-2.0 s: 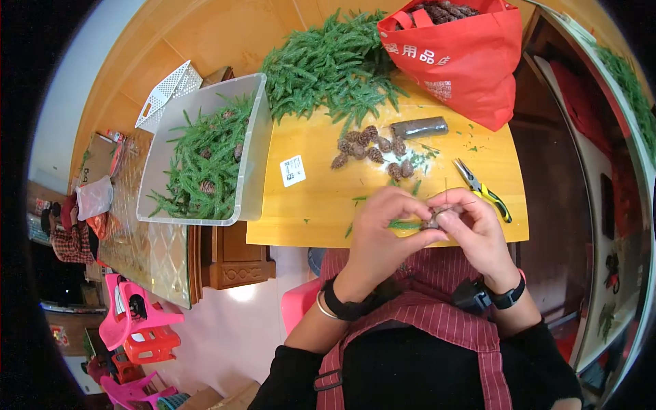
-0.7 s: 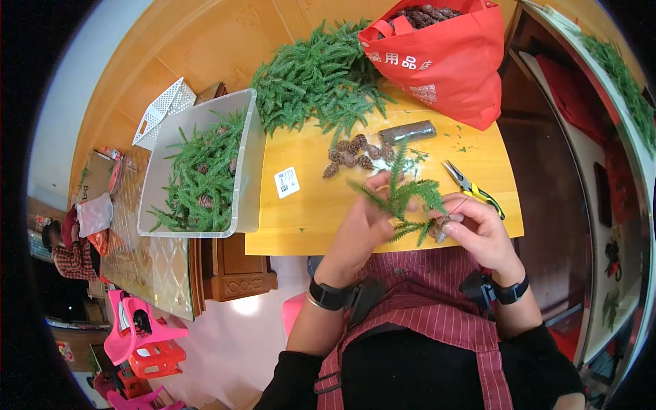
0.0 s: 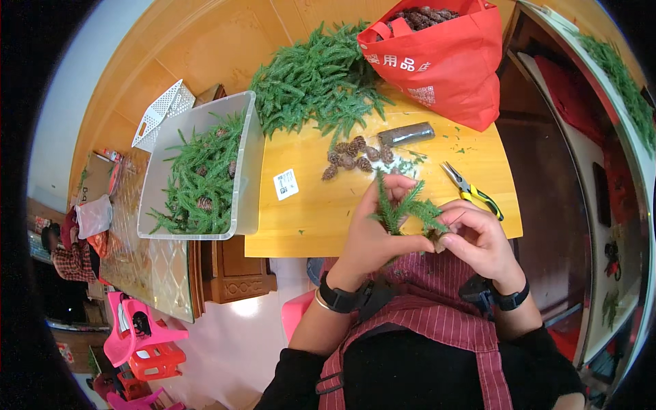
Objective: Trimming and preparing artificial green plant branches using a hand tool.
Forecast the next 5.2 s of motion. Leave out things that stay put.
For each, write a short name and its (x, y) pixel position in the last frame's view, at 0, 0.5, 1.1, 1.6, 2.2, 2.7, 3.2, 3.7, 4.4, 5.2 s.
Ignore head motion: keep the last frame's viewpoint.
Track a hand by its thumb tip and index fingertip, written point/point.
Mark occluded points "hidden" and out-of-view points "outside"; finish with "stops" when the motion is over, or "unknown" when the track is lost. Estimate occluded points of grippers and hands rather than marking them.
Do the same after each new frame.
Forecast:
green artificial pine sprig: (406, 212) (407, 218) (401, 211) (404, 208) (408, 210) (408, 210) (408, 211) (409, 211) (423, 240) (424, 249)
small brown pine cone with wire: (439, 239) (441, 247) (454, 226) (432, 239) (429, 227) (429, 220) (429, 213) (426, 212) hidden hidden
left hand: (434, 229)/(414, 186) (421, 222)/(414, 200) (398, 206)/(392, 195) (402, 205)/(390, 202) (408, 210)/(398, 208) (408, 211)/(400, 205) (409, 209)/(410, 202) (419, 218)/(406, 207) (433, 251)/(428, 235) (438, 255)/(433, 240)
right hand: (445, 239)/(438, 228) (447, 241)/(435, 233) (456, 229)/(446, 216) (432, 245)/(442, 233) (430, 237)/(438, 218) (433, 232)/(445, 211) (433, 226)/(448, 209) (430, 225)/(451, 211) (448, 249)/(435, 217) (449, 243)/(447, 231)

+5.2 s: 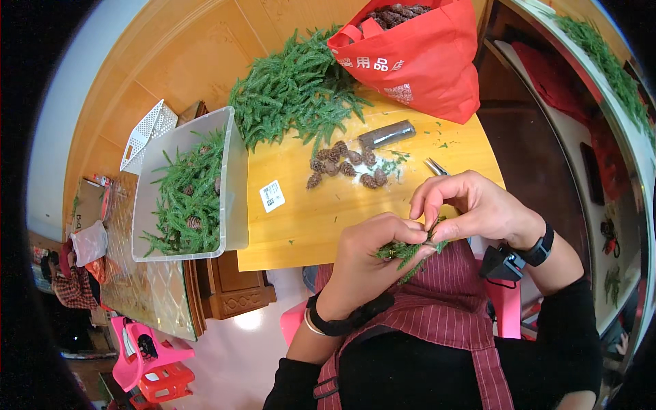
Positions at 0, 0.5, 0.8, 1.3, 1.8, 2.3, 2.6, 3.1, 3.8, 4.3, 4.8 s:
green artificial pine sprig: (410, 249) (415, 215) (408, 223) (406, 247) (410, 265) (411, 264) (399, 209) (396, 217) (410, 248) (407, 224) (404, 217)
small brown pine cone with wire: hidden hidden hidden (405, 265) (406, 272) (406, 280) (406, 264) (404, 235) (405, 241) (406, 245) (409, 235)
yellow and black needle-nose pliers: (437, 168) (448, 181) (452, 185) (494, 177) (473, 232) (475, 233) (467, 209) (472, 209) (470, 221) (471, 215) (473, 207)
left hand: (426, 254)/(419, 239) (416, 221)/(412, 215) (419, 232)/(406, 219) (409, 257)/(395, 233) (404, 270)/(397, 235) (412, 268)/(400, 235) (404, 212)/(395, 203) (406, 224)/(386, 205) (403, 253)/(389, 216) (413, 235)/(394, 216) (410, 218)/(404, 203)
right hand: (435, 241)/(432, 229) (427, 206)/(433, 202) (466, 209)/(472, 184) (502, 201)/(496, 201) (486, 257)/(491, 237) (485, 261)/(499, 238) (479, 244)/(502, 230) (491, 249)/(489, 230) (487, 256)/(493, 234) (484, 247)/(504, 232) (489, 248)/(500, 229)

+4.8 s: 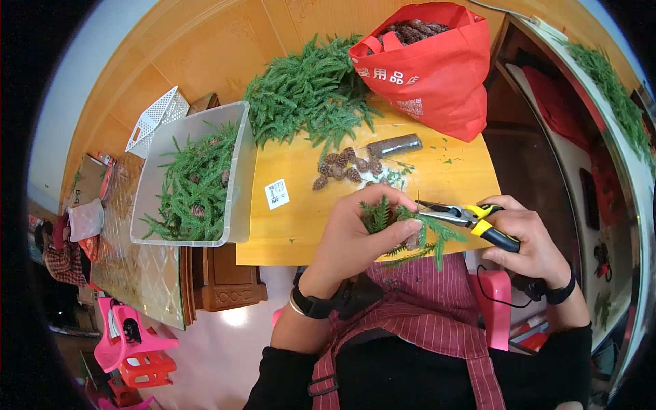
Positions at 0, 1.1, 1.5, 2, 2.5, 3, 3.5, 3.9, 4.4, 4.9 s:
green artificial pine sprig: (408, 223) (405, 230) (400, 225) (405, 267) (397, 225) (405, 261) (399, 223) (405, 253) (409, 255) (408, 237)
yellow and black needle-nose pliers: (474, 220) (471, 227) (466, 227) (468, 238) (463, 226) (467, 238) (469, 227) (469, 232) (474, 237) (473, 227)
left hand: (414, 225)/(410, 210) (411, 239)/(406, 221) (408, 225)/(406, 212) (408, 249)/(411, 241) (406, 214)/(404, 208) (407, 246)/(407, 236) (408, 223)/(408, 214) (408, 237)/(409, 230) (412, 238)/(409, 237) (411, 231)/(409, 222)
right hand: (485, 260)/(497, 243) (478, 262)/(490, 245) (472, 268)/(481, 249) (478, 272)/(483, 251) (469, 265)/(485, 252) (476, 275)/(483, 252) (477, 266)/(491, 253) (479, 270)/(486, 252) (481, 269)/(498, 253) (479, 265)/(486, 247)

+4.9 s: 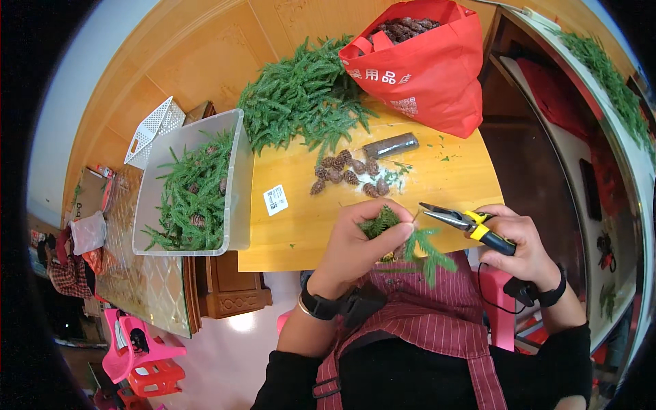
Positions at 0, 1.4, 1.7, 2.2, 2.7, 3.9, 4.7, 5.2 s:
green artificial pine sprig: (406, 239) (404, 237) (410, 232) (404, 229) (401, 234) (415, 242) (395, 230) (389, 238)
yellow and black needle-nose pliers: (473, 225) (475, 231) (476, 231) (475, 229) (473, 233) (492, 258) (500, 237) (473, 232)
left hand: (408, 232)/(406, 224) (411, 227)/(413, 220) (411, 227)/(415, 218) (412, 229)/(413, 217) (412, 240)/(408, 221) (424, 243)/(425, 241) (399, 234)/(397, 219) (407, 243)/(400, 229)
right hand: (480, 264)/(486, 245) (482, 275)/(490, 257) (481, 269)/(487, 253) (484, 272)/(488, 253) (482, 271)/(500, 255) (530, 258)/(534, 276) (516, 289)/(508, 273) (484, 277)/(497, 246)

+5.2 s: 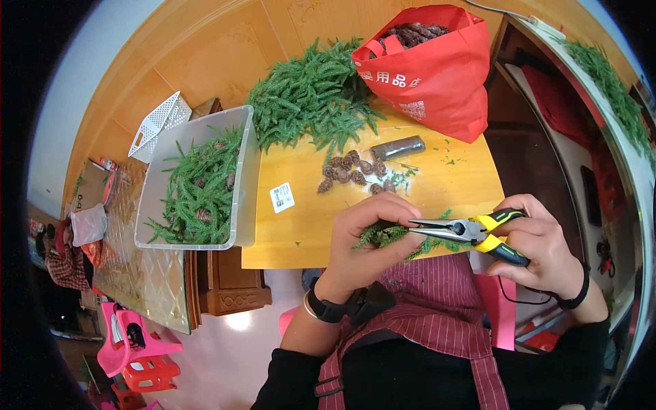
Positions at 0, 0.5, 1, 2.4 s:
green artificial pine sprig: (400, 235) (397, 236) (400, 231) (415, 236)
right hand: (489, 276)/(502, 246) (484, 276)/(503, 251) (487, 276)/(501, 249) (492, 261)/(507, 238)

